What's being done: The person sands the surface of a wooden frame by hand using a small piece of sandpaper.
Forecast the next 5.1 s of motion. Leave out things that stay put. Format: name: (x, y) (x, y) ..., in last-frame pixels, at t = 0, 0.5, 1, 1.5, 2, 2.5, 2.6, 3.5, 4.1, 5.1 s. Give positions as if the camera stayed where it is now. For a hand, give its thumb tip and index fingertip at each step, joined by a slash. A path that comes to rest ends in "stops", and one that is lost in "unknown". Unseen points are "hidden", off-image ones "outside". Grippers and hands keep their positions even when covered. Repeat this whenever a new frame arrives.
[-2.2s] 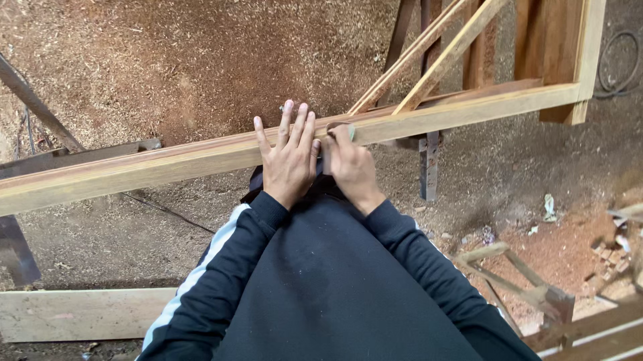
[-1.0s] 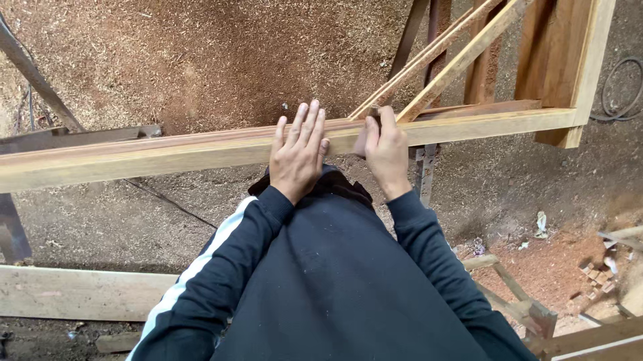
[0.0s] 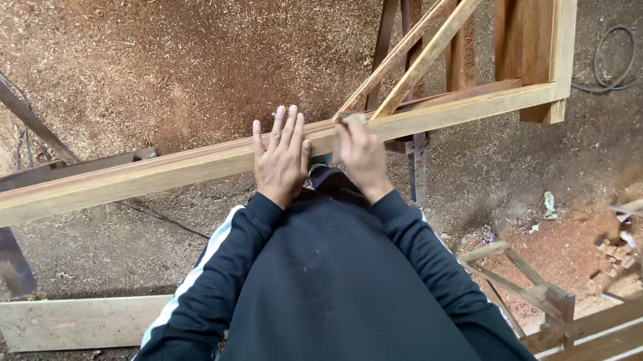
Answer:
small folded piece of sandpaper: (345, 124) (365, 116) (353, 129) (350, 124) (338, 135) (330, 137) (348, 128) (351, 127) (337, 133) (339, 131)
left hand: (307, 141)/(299, 113) (297, 133)/(284, 107) (311, 134)/(300, 110) (310, 136)/(302, 112) (316, 139)/(305, 112) (315, 135)/(307, 115) (315, 136)/(308, 116) (314, 139)/(309, 115) (311, 139)/(308, 117) (308, 137)/(302, 119)
right hand: (340, 125)/(341, 123) (367, 112)/(364, 110) (348, 137)/(349, 134) (353, 127)/(348, 123) (341, 128)/(340, 128) (330, 145)/(324, 135) (347, 128)/(344, 124) (354, 126)/(349, 123) (340, 132)/(336, 125) (342, 129)/(339, 126)

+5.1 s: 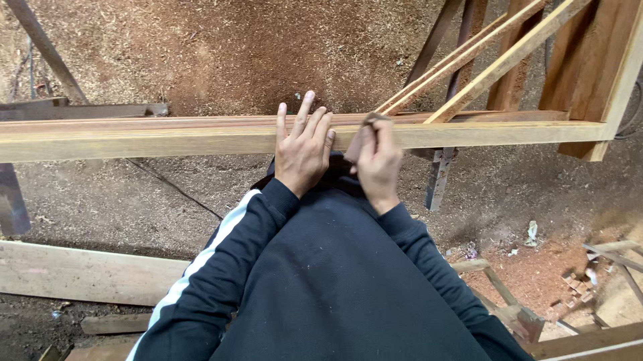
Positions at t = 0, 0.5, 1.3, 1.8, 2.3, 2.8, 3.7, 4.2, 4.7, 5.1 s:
small folded piece of sandpaper: (363, 130) (363, 132) (362, 131) (352, 127) (335, 127) (342, 121) (335, 130) (381, 115) (340, 129) (351, 124)
left hand: (332, 131)/(328, 113) (332, 130)/(322, 105) (325, 132)/(317, 100) (319, 134)/(317, 101) (317, 134)/(312, 102) (318, 135)/(315, 103) (319, 134)/(316, 104) (315, 132)/(312, 107) stops
right hand: (366, 129)/(363, 126) (367, 128)/(365, 121) (365, 131)/(362, 126) (359, 122)/(356, 117) (335, 129)/(338, 126) (345, 122)/(343, 123) (333, 128)/(336, 124) (373, 113)/(375, 109) (330, 136)/(333, 133) (346, 130)/(350, 125)

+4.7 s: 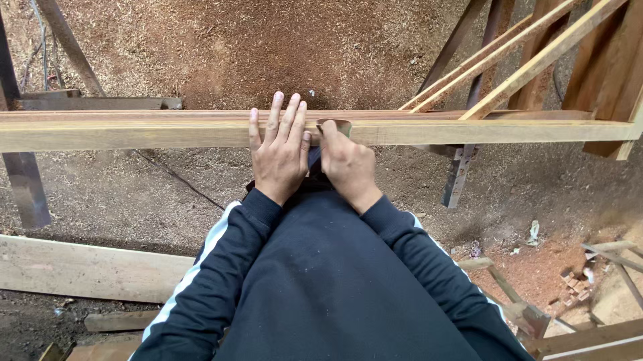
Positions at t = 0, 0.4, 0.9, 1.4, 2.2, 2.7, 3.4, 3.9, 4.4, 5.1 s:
small folded piece of sandpaper: (333, 128) (344, 123) (343, 126) (356, 119) (330, 119) (314, 115) (303, 112) (288, 120) (312, 119) (305, 113)
left hand: (308, 131)/(302, 101) (309, 130)/(302, 104) (305, 131)/(296, 101) (299, 134)/(293, 103) (292, 135)/(291, 106) (263, 126)/(258, 104) (250, 135)/(251, 110) (252, 134)/(253, 109) (249, 131)/(249, 109) (252, 124)/(249, 108)
right hand: (322, 135)/(325, 132) (338, 129)/(343, 125) (333, 124)/(340, 123) (348, 127)/(352, 125) (329, 121)/(324, 114) (315, 123)/(307, 116) (297, 118)/(298, 111) (280, 127)/(284, 123) (314, 116)/(316, 113) (298, 123)/(296, 117)

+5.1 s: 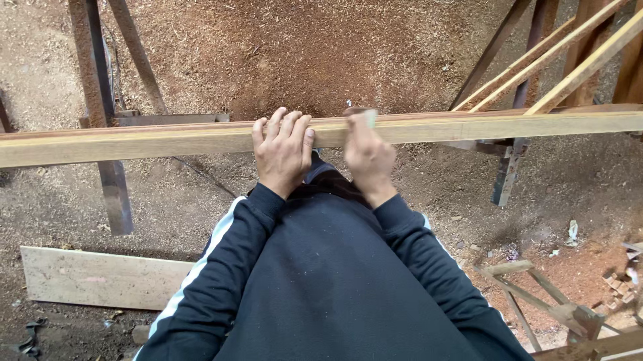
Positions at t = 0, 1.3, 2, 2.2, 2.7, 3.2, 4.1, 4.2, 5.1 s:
small folded piece of sandpaper: (358, 118) (307, 130) (311, 127) (326, 115) (307, 122) (323, 113) (306, 117) (271, 119) (235, 116)
left hand: (310, 129)/(306, 115) (290, 137)/(287, 108) (280, 130)/(274, 99) (279, 128)/(273, 100) (274, 126)/(267, 99) (266, 131)/(260, 103) (255, 128)/(250, 103) (255, 128)/(250, 104) (195, 130)/(188, 102)
right hand: (351, 128)/(349, 122) (305, 135)/(303, 133) (311, 130)/(307, 128) (326, 120)/(323, 115) (312, 127)/(306, 119) (326, 119)/(320, 114) (309, 121)/(302, 117) (269, 128)/(267, 124) (233, 125)/(227, 117)

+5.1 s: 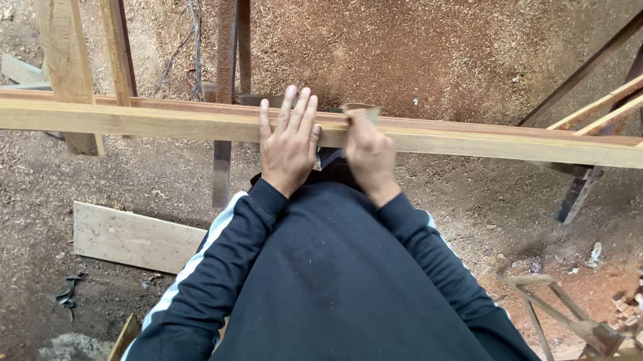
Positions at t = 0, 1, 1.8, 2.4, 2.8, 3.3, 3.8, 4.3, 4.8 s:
small folded piece of sandpaper: (358, 115) (333, 117) (346, 113) (330, 114) (342, 115) (316, 112) (322, 124) (326, 120) (311, 119)
left hand: (318, 124)/(313, 95) (291, 115)/(286, 95) (291, 118)/(287, 91) (290, 116)/(285, 89) (291, 115)/(286, 90) (288, 114)/(285, 89) (289, 114)/(286, 89) (292, 118)/(289, 90) (294, 121)/(293, 91)
right hand: (354, 125)/(349, 116) (333, 125)/(329, 121) (347, 119)/(342, 113) (331, 128)/(322, 117) (342, 125)/(333, 113) (314, 131)/(307, 111) (320, 137)/(313, 125) (319, 127)/(318, 119) (313, 132)/(304, 120)

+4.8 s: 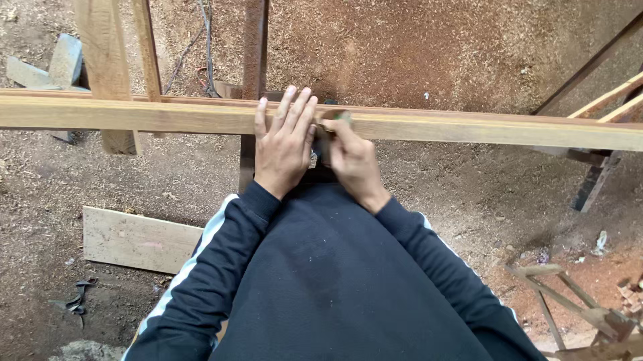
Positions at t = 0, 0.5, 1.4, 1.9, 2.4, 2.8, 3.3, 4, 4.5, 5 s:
small folded piece of sandpaper: (332, 122) (355, 124) (360, 114) (377, 111) (348, 115) (381, 116) (367, 115) (375, 118) (400, 113) (371, 110)
left hand: (314, 126)/(313, 95) (312, 123)/(308, 97) (308, 127)/(310, 101) (313, 124)/(313, 102) (324, 124)/(322, 102) (334, 125)/(333, 98) (348, 125)/(349, 96) (356, 119)/(352, 98) (354, 117)/(351, 102) (348, 115)/(344, 102)
right hand: (334, 135)/(325, 124) (356, 125)/(354, 117) (356, 121)/(353, 110) (371, 116)/(367, 110) (347, 124)/(342, 111) (376, 123)/(374, 116) (363, 131)/(362, 118) (371, 129)/(371, 117) (392, 120)/(391, 116) (363, 119)/(361, 111)

